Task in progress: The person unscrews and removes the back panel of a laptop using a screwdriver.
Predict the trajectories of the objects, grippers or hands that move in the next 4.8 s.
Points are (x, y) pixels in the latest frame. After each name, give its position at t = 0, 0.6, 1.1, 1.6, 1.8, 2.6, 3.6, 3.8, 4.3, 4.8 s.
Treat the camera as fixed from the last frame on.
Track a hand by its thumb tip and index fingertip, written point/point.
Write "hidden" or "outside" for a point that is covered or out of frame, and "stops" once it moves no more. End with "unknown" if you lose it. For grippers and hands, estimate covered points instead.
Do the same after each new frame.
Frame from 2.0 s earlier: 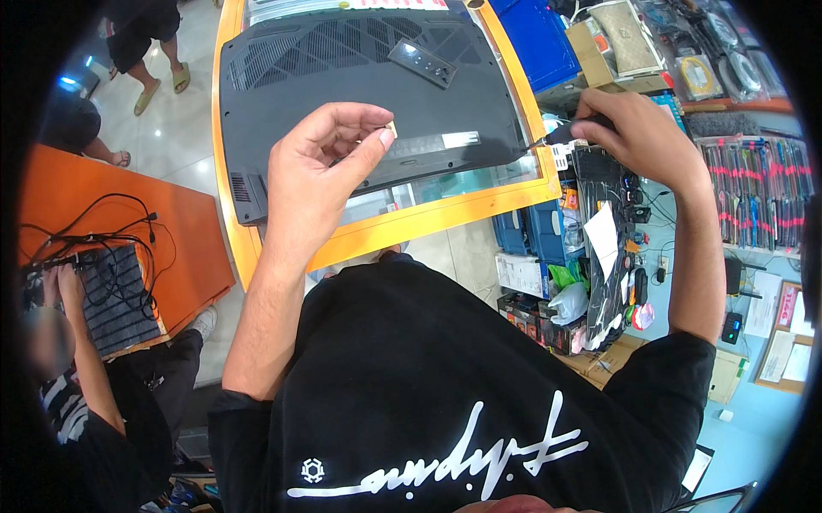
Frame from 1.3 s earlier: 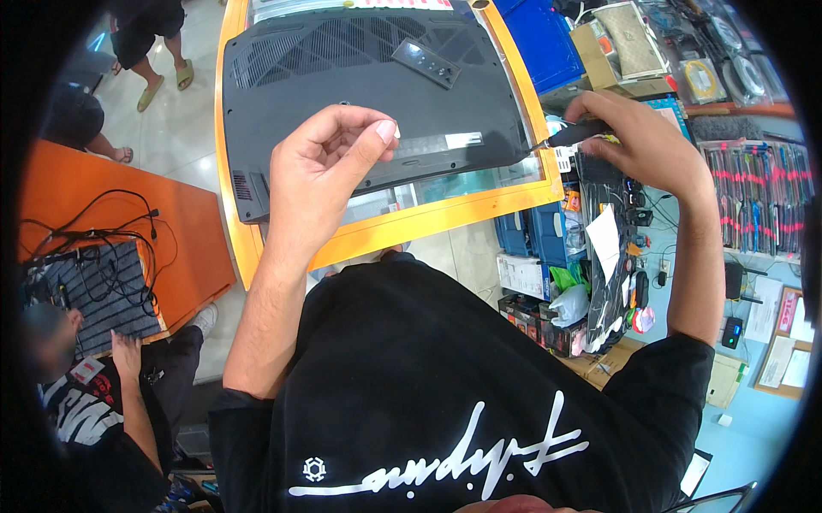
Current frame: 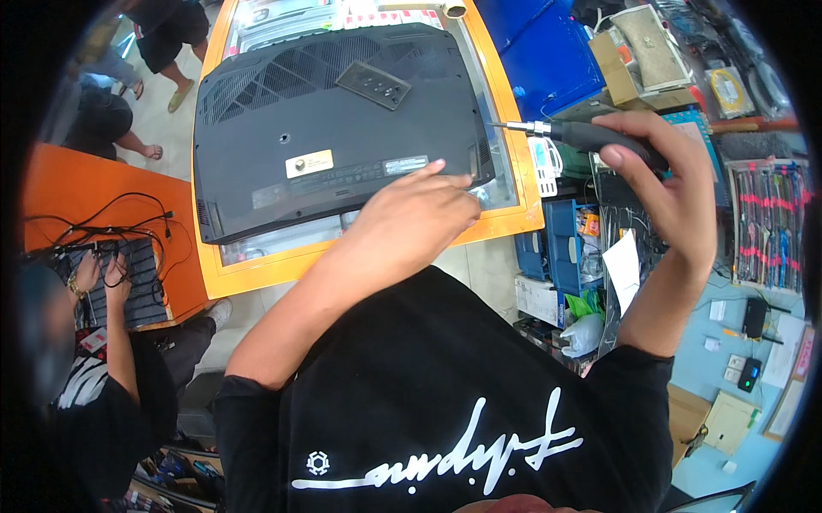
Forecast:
black-handled screwdriver: (581, 136) (479, 172) (459, 169) (459, 169) (469, 168) (403, 171) (393, 183) (404, 172) (401, 182) (402, 182)
left hand: (460, 224)/(470, 211) (352, 199)/(351, 186) (348, 196)/(349, 187) (352, 197)/(353, 178) (330, 196)/(325, 156) (298, 141)/(302, 119) (408, 94)/(400, 88) (412, 91)/(405, 84) (415, 96)/(411, 90) (417, 105)/(400, 95)
right hand: (610, 153)/(609, 128) (504, 189)/(497, 149) (487, 187)/(478, 142) (491, 174)/(479, 132) (499, 179)/(485, 138) (433, 174)/(431, 157) (418, 171)/(405, 152) (442, 164)/(422, 146) (433, 170)/(430, 152) (449, 164)/(430, 159)

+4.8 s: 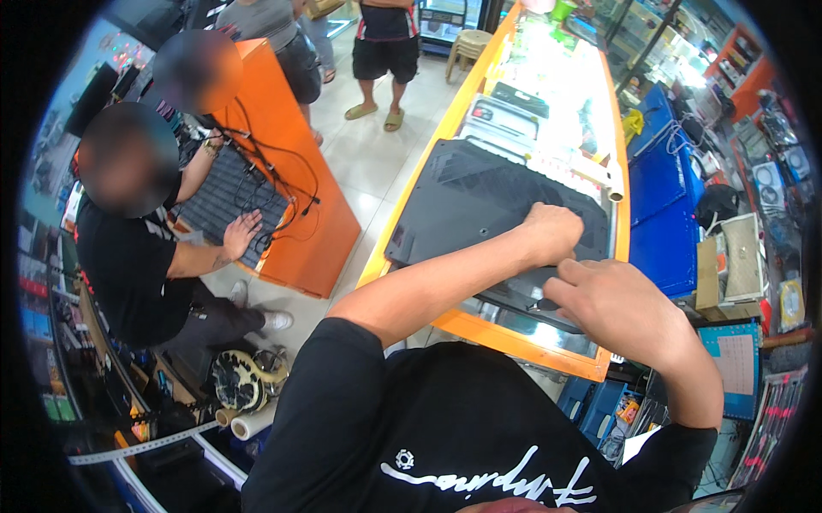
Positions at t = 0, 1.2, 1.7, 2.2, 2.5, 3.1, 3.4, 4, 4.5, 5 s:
black-handled screwdriver: (550, 304) (551, 304) (551, 302) (556, 299) (558, 299) (520, 271) (512, 261) (514, 253) (516, 277) (495, 276)
left hand: (564, 257)/(557, 244) (555, 226)/(552, 212) (446, 288)/(449, 282) (441, 320)/(447, 311) (445, 307)/(449, 300) (415, 256)/(426, 259) (406, 251)/(419, 250) (429, 251)/(437, 250) (362, 208)/(386, 192) (374, 192)/(400, 181)
right hand: (580, 307)/(571, 299) (562, 300)/(575, 288) (557, 304)/(572, 290) (564, 307)/(576, 288) (574, 305)/(589, 292) (538, 291)/(537, 254) (535, 284)/(534, 250) (540, 275)/(529, 239) (533, 290)/(528, 266) (510, 301)/(495, 272)

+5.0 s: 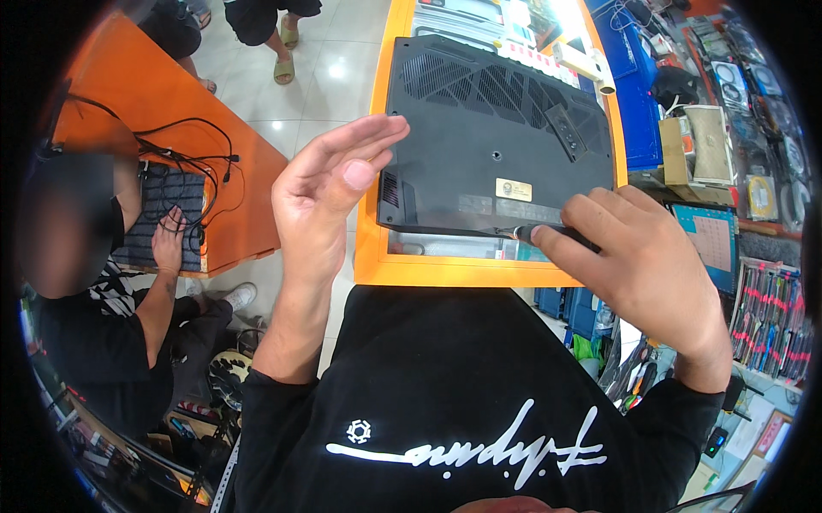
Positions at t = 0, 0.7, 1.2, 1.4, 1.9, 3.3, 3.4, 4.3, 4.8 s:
black-handled screwdriver: (555, 235) (541, 236) stops
left hand: (359, 157)/(376, 116) (553, 125)/(553, 115) (579, 147)/(579, 147) (585, 152)/(587, 151) (587, 153)/(589, 141) (378, 264)/(375, 252) (372, 257)/(369, 246) (374, 271)/(371, 253) (371, 268)/(370, 251)
right hand: (577, 262)/(558, 233) (567, 257)/(584, 245) (568, 251)/(575, 234) (575, 244)/(558, 207) (568, 239)/(589, 216) (570, 248)/(578, 216) (568, 252)/(576, 220) (571, 241)/(579, 215) (569, 246)/(574, 221)

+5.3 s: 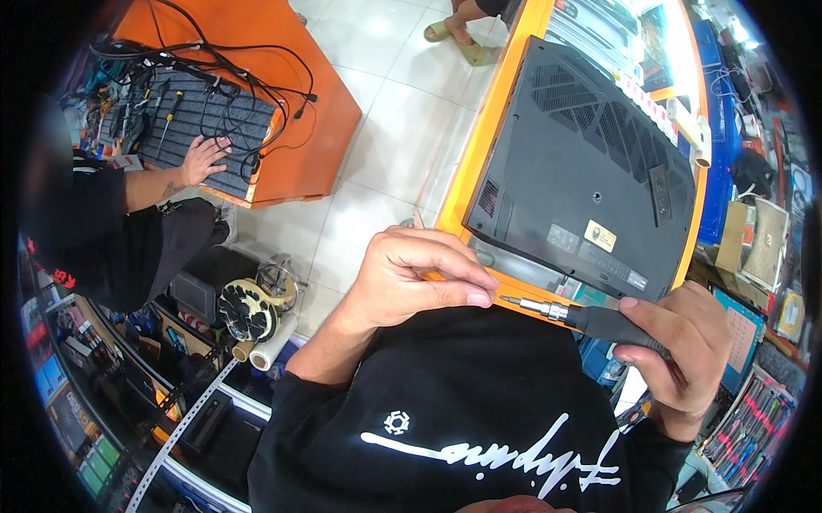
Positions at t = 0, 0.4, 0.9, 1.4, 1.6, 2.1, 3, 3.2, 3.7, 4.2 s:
black-handled screwdriver: (596, 322) (596, 318) (600, 317) (597, 314) (597, 262) (530, 235) (497, 229) (495, 228) (507, 234) (525, 227)
left hand: (482, 301)/(484, 283) (500, 305)/(504, 289) (492, 299)/(496, 282) (492, 305)/(495, 281) (482, 271)/(484, 221) (470, 234)/(478, 216) (469, 230)/(464, 215) (482, 224)/(479, 203) (491, 208)/(499, 153) (489, 208)/(500, 153)
right hand: (608, 360)/(631, 307) (600, 355)/(624, 307) (604, 351)/(628, 310) (603, 341)/(626, 305) (610, 295)/(624, 258) (572, 255)/(562, 227) (546, 254)/(552, 224) (535, 229)/(540, 194) (528, 256)/(545, 210) (541, 239)/(550, 197)

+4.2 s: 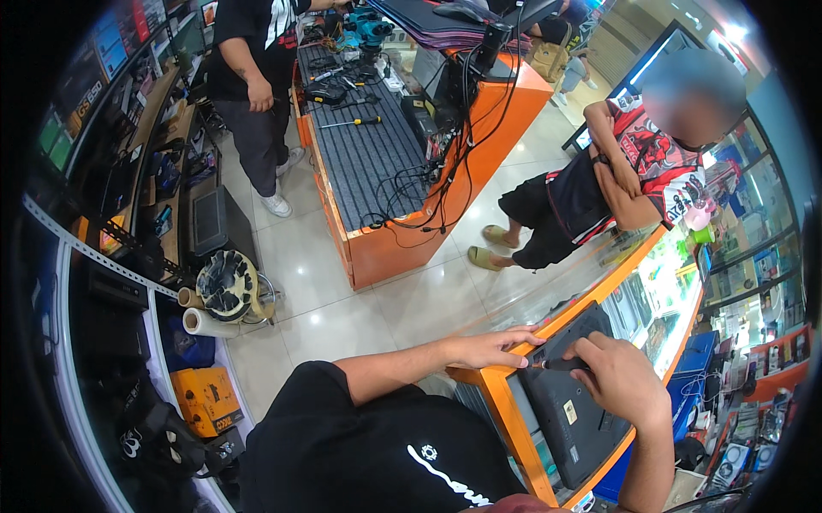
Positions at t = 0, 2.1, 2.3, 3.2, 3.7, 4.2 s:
left hand: (526, 366)/(545, 345) (539, 351)/(540, 345) (541, 352)/(539, 345) (544, 349)/(549, 336) (545, 351)/(550, 335) (540, 355)/(553, 331)
right hand: (569, 371)/(582, 356) (563, 372)/(578, 363) (561, 371)/(577, 361) (562, 375)/(571, 364) stops

